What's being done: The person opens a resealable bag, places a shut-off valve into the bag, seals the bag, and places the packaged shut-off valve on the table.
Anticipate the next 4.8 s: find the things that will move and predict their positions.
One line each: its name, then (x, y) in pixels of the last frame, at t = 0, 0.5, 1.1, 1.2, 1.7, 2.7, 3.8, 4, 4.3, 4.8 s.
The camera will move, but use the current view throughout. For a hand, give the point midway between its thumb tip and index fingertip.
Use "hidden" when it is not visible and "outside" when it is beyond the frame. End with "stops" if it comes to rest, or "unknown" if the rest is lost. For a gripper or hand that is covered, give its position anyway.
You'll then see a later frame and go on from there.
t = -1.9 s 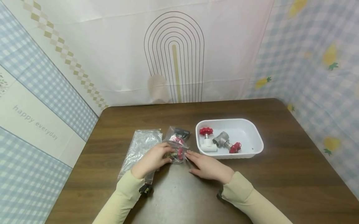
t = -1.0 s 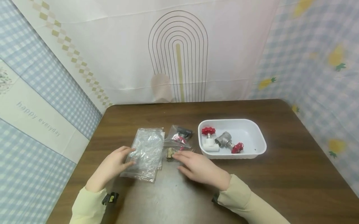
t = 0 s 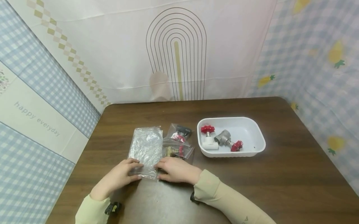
clear resealable plastic bag: (144, 154) (142, 151) (156, 142) (165, 137) (180, 129) (173, 129) (160, 146) (158, 147) (162, 145) (171, 143)
left hand: (143, 170) (131, 147) (160, 129) (167, 128) (181, 130) (192, 136) (194, 158) (193, 156) (192, 156) (184, 154)
right hand: (157, 172) (156, 156) (169, 140) (173, 138) (180, 139) (186, 145) (187, 161) (184, 161) (182, 161) (182, 156)

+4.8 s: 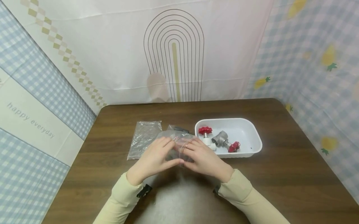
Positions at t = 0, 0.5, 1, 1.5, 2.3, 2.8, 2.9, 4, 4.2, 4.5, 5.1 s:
left hand: (182, 156) (181, 157) (176, 151) (176, 151) (170, 149) stops
right hand: (180, 157) (183, 156) (182, 159) (182, 160) (216, 135) (231, 144) (231, 144) (230, 147) (229, 145) (230, 142) (234, 140)

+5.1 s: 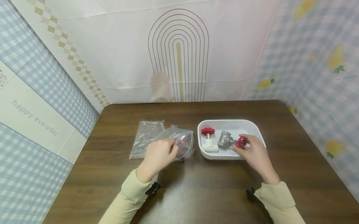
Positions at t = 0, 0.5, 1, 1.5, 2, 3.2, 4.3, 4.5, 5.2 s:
clear resealable plastic bag: (175, 141) (174, 141) (176, 141) (178, 141) (177, 142) (177, 142) (185, 152) stops
steel shut-off valve with red handwheel: (232, 141) (227, 135) (204, 147) (200, 147) (198, 147) (193, 153) (194, 152) (194, 152) (190, 152)
left hand: (172, 149) (172, 147) (176, 146) (180, 147) (183, 149) (189, 152) (193, 145) (190, 146) (182, 141)
right hand: (237, 141) (235, 138) (212, 148) (206, 147) (202, 148) (194, 152) (193, 150) (192, 148) (188, 143)

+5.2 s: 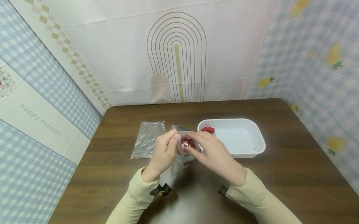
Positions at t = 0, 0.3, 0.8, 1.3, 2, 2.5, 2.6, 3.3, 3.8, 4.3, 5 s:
steel shut-off valve with red handwheel: (186, 149) (184, 153) (184, 155) (185, 156) (186, 160) (190, 161) (191, 161) (191, 159) (191, 158) stops
left hand: (180, 140) (178, 139) (172, 138) (175, 139) (180, 141) (182, 143) (183, 143) (175, 151) (176, 143) (178, 137) (176, 135)
right hand: (187, 142) (190, 140) (194, 135) (197, 134) (198, 149) (200, 147) (200, 146) (202, 142) (210, 144) (212, 143) (210, 139)

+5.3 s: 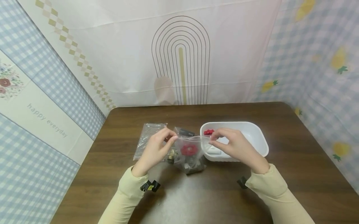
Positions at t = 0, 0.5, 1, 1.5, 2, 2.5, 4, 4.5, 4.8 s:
left hand: (179, 138) (182, 140) (186, 142) (185, 143) (184, 143) (184, 144) (188, 145) stops
right hand: (211, 142) (192, 142) (188, 143) (187, 144) (187, 144) (189, 144) (191, 146) stops

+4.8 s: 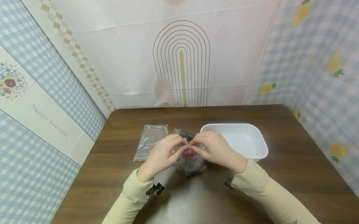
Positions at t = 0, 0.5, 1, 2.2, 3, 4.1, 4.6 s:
clear resealable plastic bag: (191, 159) (191, 160) (191, 161) (192, 164) (194, 164) stops
steel shut-off valve with red handwheel: (191, 161) (191, 161) (191, 162) (192, 165) (194, 166) stops
left hand: (189, 147) (189, 147) (189, 149) (185, 153) (183, 152) (196, 151) (184, 152)
right hand: (191, 147) (192, 148) (191, 150) (208, 154) (215, 157) (205, 156) (212, 158)

